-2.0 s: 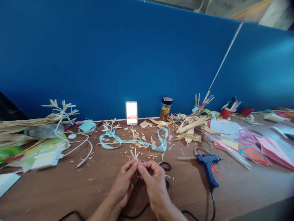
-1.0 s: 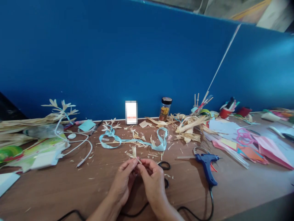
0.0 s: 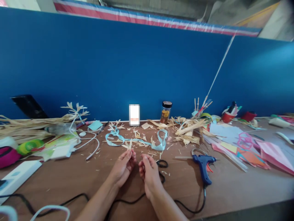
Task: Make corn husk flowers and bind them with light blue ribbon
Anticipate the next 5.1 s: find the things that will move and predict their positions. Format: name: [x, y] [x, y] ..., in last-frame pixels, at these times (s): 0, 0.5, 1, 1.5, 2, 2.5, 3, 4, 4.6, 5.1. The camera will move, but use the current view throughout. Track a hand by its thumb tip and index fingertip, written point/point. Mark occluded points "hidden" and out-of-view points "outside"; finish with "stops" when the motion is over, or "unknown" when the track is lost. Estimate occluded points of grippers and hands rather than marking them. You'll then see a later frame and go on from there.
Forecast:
small corn husk flower: [129, 147] [136, 152] [137, 153] [137, 151] [142, 144] [141, 149] [141, 148] [142, 149] [142, 147] [143, 146]
left hand: [133, 153]/[133, 151] [137, 156]/[138, 153] [140, 160]/[141, 160] [139, 157]/[139, 156] [141, 149]/[144, 145] [140, 151]/[143, 149] [138, 153]/[144, 151] [140, 153]/[144, 156] [139, 152]/[143, 153] [138, 151]/[139, 147]
right hand: [143, 155]/[142, 157] [144, 157]/[142, 156] [141, 157]/[138, 155] [138, 156]/[136, 153] [141, 147]/[140, 145] [140, 151]/[140, 149] [138, 151]/[139, 151] [141, 150]/[142, 150] [140, 149]/[138, 151] [141, 149]/[139, 149]

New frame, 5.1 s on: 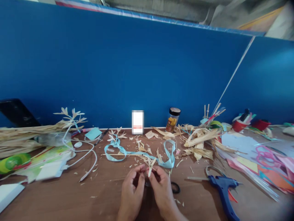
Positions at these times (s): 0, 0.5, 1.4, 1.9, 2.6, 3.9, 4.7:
small corn husk flower: [150, 167] [146, 173] [143, 175] [145, 175] [141, 170] [143, 167] [141, 174]
corn husk flower sprig with blue-wrapped stem: [116, 138] [116, 138] [116, 138] [116, 138] [116, 138] [116, 130] [118, 141]
long light blue ribbon: [139, 153] [139, 153] [139, 153] [139, 153] [139, 153] [145, 155] [146, 158]
left hand: [144, 174]/[145, 167] [143, 170]/[146, 171] [144, 173]/[144, 176] [144, 173]/[142, 179] [137, 165]/[140, 166] [117, 144]/[116, 146] [123, 171]/[121, 171]
right hand: [149, 171]/[145, 170] [149, 174]/[145, 172] [151, 174]/[144, 171] [149, 175]/[144, 174] [146, 175]/[143, 174] [146, 174]/[143, 175] [148, 183]/[146, 183]

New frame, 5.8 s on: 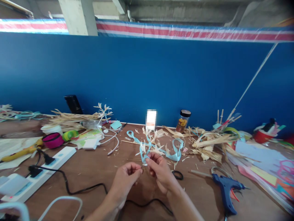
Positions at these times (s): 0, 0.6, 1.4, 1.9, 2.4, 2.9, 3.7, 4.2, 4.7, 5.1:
corn husk flower sprig with blue-wrapped stem: [148, 146] [145, 146] [143, 147] [143, 149] [134, 147] [128, 147] [132, 145] [135, 145] [135, 145] [132, 144]
long light blue ribbon: [162, 152] [161, 150] [159, 148] [159, 148] [152, 145] stops
left hand: [144, 169]/[141, 171] [142, 165]/[143, 163] [142, 163]/[141, 170] [141, 163]/[140, 165] [137, 160]/[135, 166] [130, 160]/[128, 165] [134, 157]/[132, 159] [135, 157]/[134, 158] [135, 159]/[134, 159] [133, 157]/[131, 157]
right hand: [146, 158]/[147, 158] [143, 160]/[144, 161] [143, 161]/[142, 160] [142, 161]/[141, 160] [151, 155]/[149, 155] [154, 164]/[153, 162] [135, 169]/[134, 168] [142, 161]/[139, 161] [142, 157]/[136, 154] [140, 161]/[138, 157]

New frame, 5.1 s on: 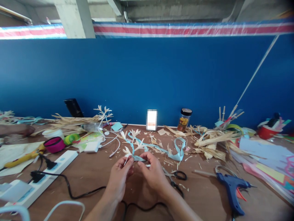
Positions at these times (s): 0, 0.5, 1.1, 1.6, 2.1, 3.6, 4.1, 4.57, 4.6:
corn husk flower sprig with blue-wrapped stem: [133, 146] [127, 141] [108, 135] [112, 131] [112, 129] [137, 141] stops
long light blue ribbon: [153, 146] [149, 146] [139, 155] [140, 162] [142, 161] [150, 155] stops
left hand: [134, 159]/[133, 158] [129, 158]/[126, 156] [119, 146]/[116, 143] [122, 146]/[119, 144] [121, 146]/[118, 143] [140, 157]/[140, 156] [139, 156]/[141, 160] [140, 157]/[139, 160] [139, 157]/[138, 160]
right hand: [142, 163]/[140, 159] [153, 158]/[150, 157] [125, 190]/[120, 187] [123, 213]/[117, 203] [129, 196]/[126, 176] [145, 163]/[144, 166] [143, 164]/[141, 168] [142, 166]/[140, 169] [143, 164]/[142, 166]

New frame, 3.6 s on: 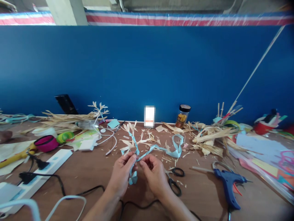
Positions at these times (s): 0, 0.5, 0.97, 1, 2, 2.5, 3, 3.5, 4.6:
corn husk flower sprig with blue-wrapped stem: [133, 139] [133, 141] [133, 140] [133, 141] [127, 140] [143, 142] stops
long light blue ribbon: [147, 153] [148, 153] [149, 153] [149, 153] [143, 154] [162, 148] [158, 147] stops
left hand: [136, 156]/[137, 154] [135, 155]/[138, 159] [136, 156]/[135, 159] [136, 156]/[135, 159] [132, 154]/[131, 155] [147, 155]/[147, 153] [145, 157]/[147, 157] [144, 159]/[145, 159] [144, 159]/[146, 156]
right hand: [142, 161]/[141, 165] [139, 163]/[138, 167] [138, 165]/[137, 168] [140, 163]/[138, 165] [154, 156]/[151, 154] [149, 151]/[150, 152] [148, 154]/[148, 153] [146, 155]/[146, 154] [147, 156]/[146, 155]

